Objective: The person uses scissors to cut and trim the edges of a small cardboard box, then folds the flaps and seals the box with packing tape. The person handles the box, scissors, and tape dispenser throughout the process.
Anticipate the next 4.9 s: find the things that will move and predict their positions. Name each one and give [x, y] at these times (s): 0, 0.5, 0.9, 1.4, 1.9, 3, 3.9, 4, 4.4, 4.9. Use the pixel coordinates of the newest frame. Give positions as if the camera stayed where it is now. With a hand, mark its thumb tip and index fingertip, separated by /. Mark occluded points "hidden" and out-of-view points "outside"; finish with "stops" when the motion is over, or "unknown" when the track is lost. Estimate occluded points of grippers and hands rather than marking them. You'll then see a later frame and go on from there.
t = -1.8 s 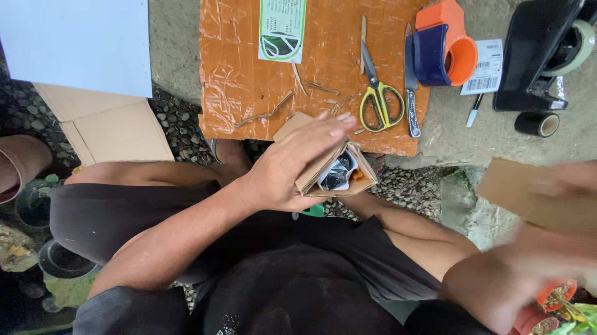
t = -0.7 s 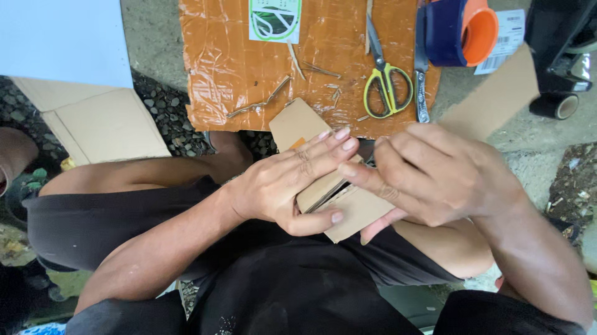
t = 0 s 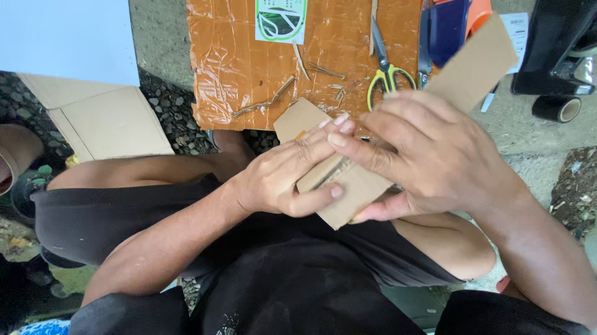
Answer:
long printed cardboard box: [312, 149] [306, 140] [312, 147] [317, 148] [316, 148] [316, 150] [263, 223] [262, 223] [242, 214] [258, 230]
plain cardboard strip: [429, 116] [389, 107] [400, 107] [412, 101] [414, 99] [397, 86] [393, 106] [393, 111] [352, 102] [390, 132]
yellow-handled scissors: [386, 70] [386, 70] [386, 70] [386, 70] [386, 70] [386, 70] [386, 70] [386, 70] [386, 70] [403, 85]
left hand: [336, 184]/[339, 162] [319, 170]/[312, 165] [340, 184]/[320, 147] [344, 196]/[355, 169] [341, 186]/[349, 168] [333, 171]/[348, 167] [216, 144]/[309, 110] [215, 150]/[306, 120] [191, 148]/[284, 120] [216, 161]/[300, 137]
right hand: [353, 223]/[332, 135] [340, 202]/[386, 159] [325, 216]/[349, 181] [341, 224]/[357, 189] [347, 223]/[360, 190] [334, 211]/[340, 187] [406, 90]/[433, 75] [407, 89]/[424, 76] [417, 94]/[435, 80] [370, 87]/[394, 76]

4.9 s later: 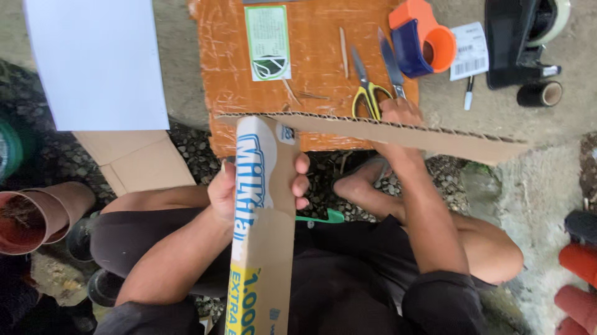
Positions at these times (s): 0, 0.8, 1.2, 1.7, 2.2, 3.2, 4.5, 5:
long printed cardboard box: [264, 223] [260, 223] [262, 227] [271, 233] [276, 237] [299, 201] [296, 245] [294, 246]
plain cardboard strip: [373, 132] [377, 139] [394, 160] [408, 178] [406, 178] [341, 159] stops
yellow-handled scissors: [367, 87] [364, 142] [337, 170] [331, 166] [335, 168] [387, 129] [369, 194] [373, 197]
left hand: [224, 165]/[293, 143] [224, 172]/[291, 149] [224, 179]/[298, 163] [239, 185]/[312, 167] [254, 194]/[319, 171] [316, 200]/[297, 147] [324, 228]/[317, 173] [325, 231]/[319, 173]
right hand: [349, 99]/[368, 87] [330, 144]/[334, 140] [312, 195]/[328, 149] [311, 183]/[335, 154] [336, 172]/[342, 162] [353, 144]/[372, 135] [373, 203]/[401, 187] [370, 217]/[401, 191]

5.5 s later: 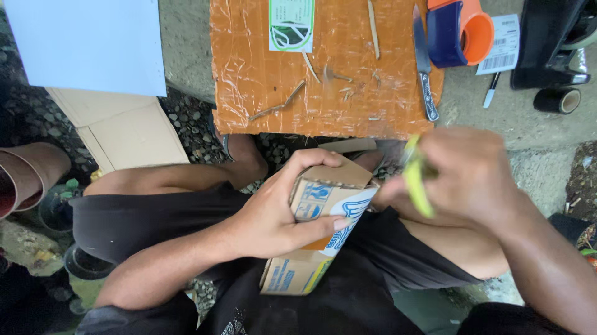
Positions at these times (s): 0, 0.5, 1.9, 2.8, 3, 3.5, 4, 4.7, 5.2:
long printed cardboard box: [314, 228] [319, 202] [324, 202] [328, 208] [327, 210] [316, 191] [314, 186] [316, 176] [316, 182]
yellow-handled scissors: [410, 172] [385, 53] [407, 219] [401, 224] [398, 229] [394, 233] [396, 231] [396, 244] [432, 163]
left hand: [338, 226]/[334, 161] [313, 210]/[312, 168] [323, 239]/[332, 188] [324, 241]/[340, 198] [324, 242]/[337, 199] [303, 249]/[303, 241] [312, 235]/[310, 243] [319, 244]/[316, 257] [320, 216]/[319, 206]
right hand: [384, 183]/[428, 164] [359, 44]/[384, 22] [401, 235]/[438, 197] [401, 231]/[429, 206] [401, 209]/[434, 210] [388, 275]/[408, 221] [384, 258]/[415, 227] [387, 271]/[417, 239] [391, 196]/[419, 155]

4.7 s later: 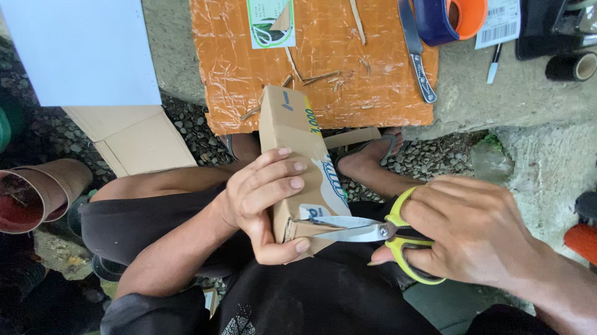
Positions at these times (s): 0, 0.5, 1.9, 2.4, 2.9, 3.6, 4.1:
long printed cardboard box: [300, 167] [300, 175] [302, 129] [340, 116] [353, 102] [356, 100] [361, 100]
yellow-handled scissors: [390, 232] [420, 145] [379, 46] stops
left hand: [313, 236]/[302, 247] [313, 208]/[305, 197] [329, 143]/[299, 115] [384, 113]/[359, 83] [366, 111]/[376, 72] [364, 116]/[368, 65] [382, 138]/[337, 54]
right hand: [383, 259]/[413, 226] [381, 183]/[410, 138] [333, 140]/[346, 93] [352, 130]/[352, 111] [364, 119]/[366, 98] [368, 122]/[375, 86] [475, 45]/[504, 18]

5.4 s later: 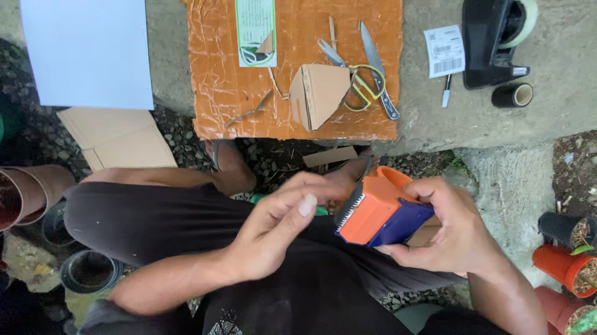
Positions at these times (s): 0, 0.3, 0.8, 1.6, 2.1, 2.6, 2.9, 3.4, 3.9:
orange and blue tape dispenser: [382, 209] [377, 218] [426, 180] [396, 117] [393, 116] [394, 115] [390, 118] [384, 118] [378, 118]
left hand: [308, 205]/[338, 190] [318, 209]/[327, 200] [286, 136]/[276, 134] [287, 89]/[283, 94] [299, 95]/[294, 97] [300, 68]/[301, 56] [288, 82]/[271, 26] [336, 96]/[340, 47] [339, 94]/[343, 53]
right hand: [387, 246]/[409, 197] [379, 252]/[401, 200] [420, 221]/[449, 166] [402, 151]/[418, 98] [396, 150]/[408, 103] [397, 151]/[410, 107] [390, 150]/[405, 107] [382, 149]/[397, 94] [377, 143]/[384, 75]

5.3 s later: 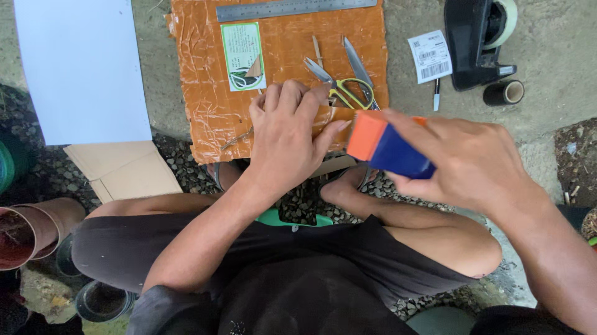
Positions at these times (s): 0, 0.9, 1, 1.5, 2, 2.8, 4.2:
long printed cardboard box: [312, 126] [300, 112] [301, 111] [307, 117] [307, 117] [307, 117] [313, 119]
orange and blue tape dispenser: [392, 147] [361, 148] [364, 150] [371, 133] [380, 194] [376, 210] [373, 150]
left hand: [343, 125]/[328, 86] [327, 101]/[312, 87] [327, 99]/[312, 87] [349, 140]/[304, 57] [272, 191]/[283, 173] [288, 180]/[285, 186] [293, 117]/[269, 99]
right hand: [391, 174]/[389, 107] [362, 173]/[358, 128] [364, 173]/[364, 129] [363, 156]/[382, 114] [374, 213]/[395, 165] [375, 235]/[386, 180] [375, 177]/[374, 119]

